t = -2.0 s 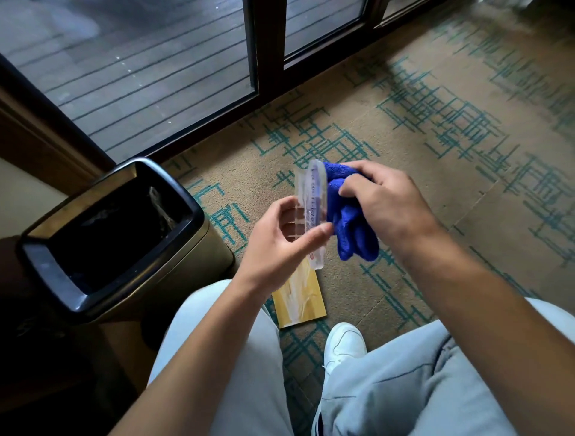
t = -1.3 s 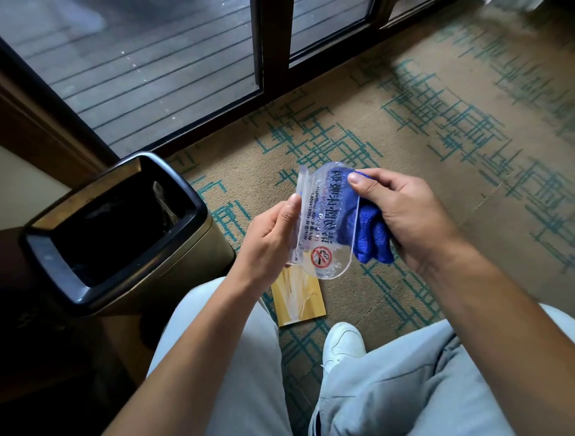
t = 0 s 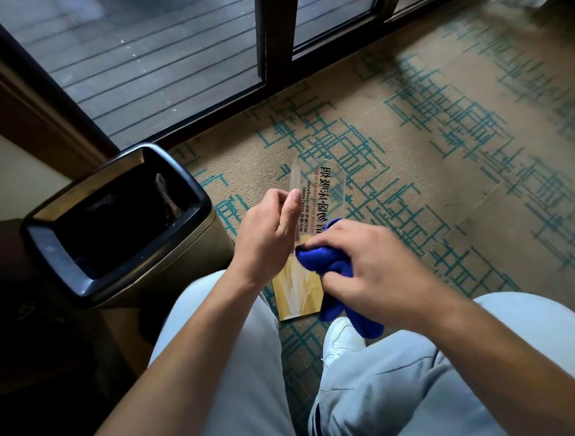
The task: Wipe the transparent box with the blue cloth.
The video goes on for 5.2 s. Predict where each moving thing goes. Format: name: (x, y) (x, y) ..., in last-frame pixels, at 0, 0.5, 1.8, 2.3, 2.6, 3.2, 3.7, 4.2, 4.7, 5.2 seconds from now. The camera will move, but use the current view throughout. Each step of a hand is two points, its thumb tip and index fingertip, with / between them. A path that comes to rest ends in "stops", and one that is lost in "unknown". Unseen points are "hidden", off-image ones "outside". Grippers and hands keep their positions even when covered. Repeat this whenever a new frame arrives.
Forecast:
clear acrylic no-smoking sign: (316, 207) (311, 200) (290, 229) (306, 226) (307, 201) (287, 196) (307, 215) (315, 200) (299, 185) (279, 163)
blue cloth: (331, 268) (349, 194) (327, 237) (341, 231) (349, 267) (350, 303) (344, 231) (343, 239) (386, 190) (339, 248)
left hand: (296, 191)/(293, 216) (284, 185)/(294, 204) (274, 174)/(337, 193) (282, 167)/(307, 163) (277, 149)/(300, 143) (247, 148)/(270, 154) (291, 166)/(294, 172) (271, 166)/(292, 182) (273, 171)/(280, 193) (258, 154)/(266, 181)
right hand: (327, 275)/(300, 252) (349, 176)/(352, 154) (321, 219)/(308, 185) (328, 209)/(313, 184) (338, 254)/(311, 226) (334, 288)/(315, 281) (322, 229)/(319, 200) (331, 232)/(323, 204) (383, 160)/(382, 140) (329, 221)/(329, 199)

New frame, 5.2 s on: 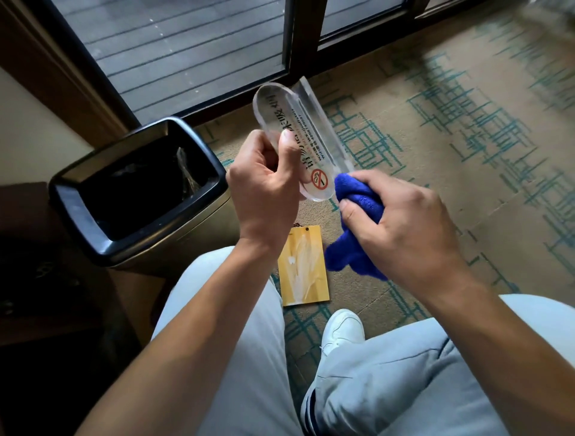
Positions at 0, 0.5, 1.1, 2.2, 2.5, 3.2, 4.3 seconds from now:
clear acrylic no-smoking sign: (302, 141) (295, 142) (289, 131) (303, 124) (308, 126) (326, 184) (328, 181)
blue cloth: (353, 229) (347, 213) (325, 233) (356, 217) (367, 219) (412, 171) (394, 193)
left hand: (283, 131)/(287, 158) (284, 137)/(286, 158) (281, 142)/(283, 155) (288, 142)/(294, 155) (290, 140)/(295, 155) (317, 156)/(285, 180) (322, 157)/(315, 160)
right hand: (346, 202)/(347, 182) (340, 192)/(338, 166) (324, 210)/(317, 175) (360, 184)/(345, 167) (374, 186)/(356, 172) (408, 126)/(388, 112) (357, 167)/(342, 178)

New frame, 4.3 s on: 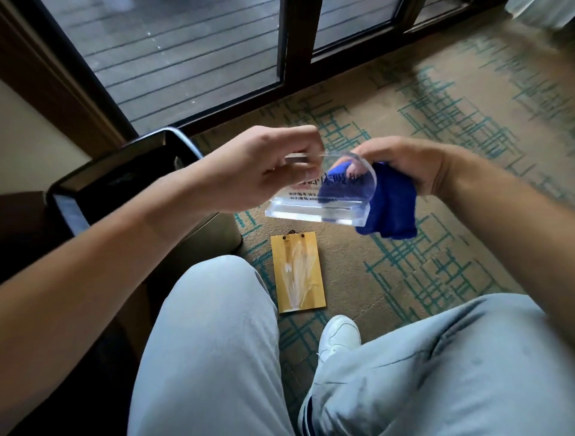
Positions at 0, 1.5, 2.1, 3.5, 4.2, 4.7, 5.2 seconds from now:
clear acrylic no-smoking sign: (321, 189) (305, 191) (306, 192) (326, 208) (344, 231) (342, 216) (329, 190)
blue cloth: (385, 200) (397, 222) (386, 219) (388, 211) (396, 231) (373, 219) (364, 282)
left hand: (315, 165)/(308, 168) (252, 132)/(256, 141) (277, 157)/(328, 193) (326, 176)/(348, 223) (342, 229)/(331, 227) (342, 208)/(344, 218) (325, 179)/(325, 192)
right hand: (348, 175)/(335, 186) (354, 192)/(347, 194) (359, 183)/(350, 177) (357, 190)/(342, 169) (365, 207)/(357, 205) (361, 200)/(369, 189) (352, 263)/(355, 260)

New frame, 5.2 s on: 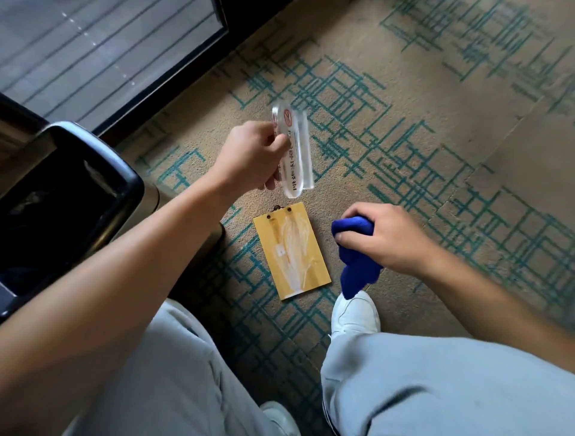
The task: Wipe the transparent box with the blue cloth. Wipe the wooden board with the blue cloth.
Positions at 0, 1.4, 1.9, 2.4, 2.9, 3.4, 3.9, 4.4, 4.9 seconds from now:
clear acrylic no-smoking sign: (293, 150) (264, 197) (259, 198) stops
blue cloth: (357, 257) (364, 268) (360, 261) (369, 267) (396, 236) (347, 117) (255, 116) (226, 125) (228, 155)
wooden clipboard: (292, 251) (292, 251) (292, 248) (296, 249) (313, 203) (276, 186) (262, 196) (258, 210) (246, 199)
left hand: (280, 137)/(285, 154) (267, 173)/(261, 166) (249, 222)/(255, 235) (266, 220)/(274, 224) (267, 159)/(279, 164) (193, 131)/(246, 127) (177, 121)/(250, 125) (172, 136)/(247, 135) (149, 139)/(216, 140)
right hand: (337, 237)/(341, 232) (352, 250)/(357, 246) (351, 243)/(354, 239) (358, 246)/(363, 244) (390, 210)/(391, 213) (323, 77)/(313, 93) (227, 116)/(237, 72) (253, 138)/(217, 103) (249, 172)/(214, 147)

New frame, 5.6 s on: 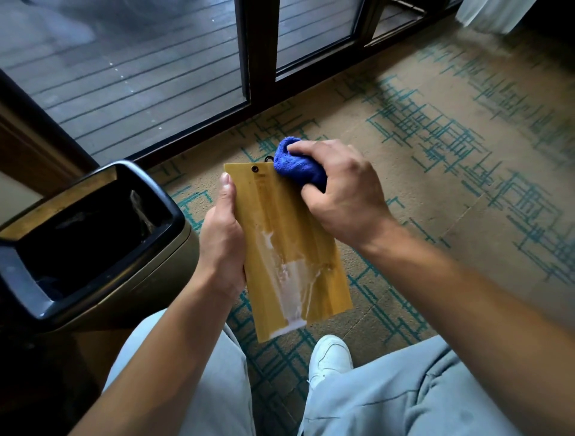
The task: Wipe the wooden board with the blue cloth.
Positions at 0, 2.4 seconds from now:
blue cloth: (297, 165) (292, 69)
right hand: (308, 186)/(290, 146) (288, 88)/(300, 42)

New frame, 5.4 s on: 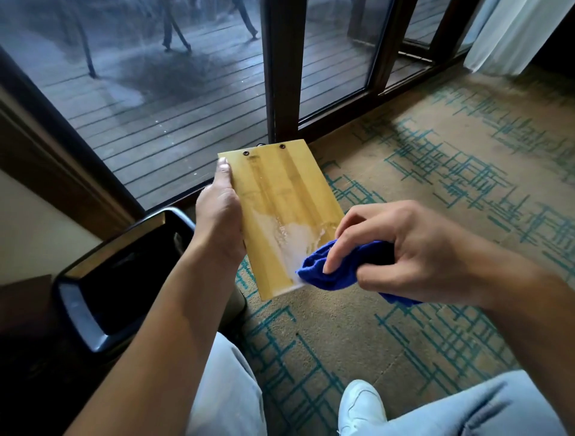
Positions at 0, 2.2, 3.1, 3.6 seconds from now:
blue cloth: (346, 267) (344, 246) (413, 229) (390, 208)
wooden clipboard: (286, 216) (279, 174) (305, 191) (292, 181)
left hand: (222, 156)/(248, 174) (199, 184)/(233, 200) (238, 185)/(260, 177) (252, 192)/(268, 180)
right hand: (360, 271)/(327, 274) (325, 239)/(331, 211) (382, 192)/(372, 194) (378, 166)/(401, 162)

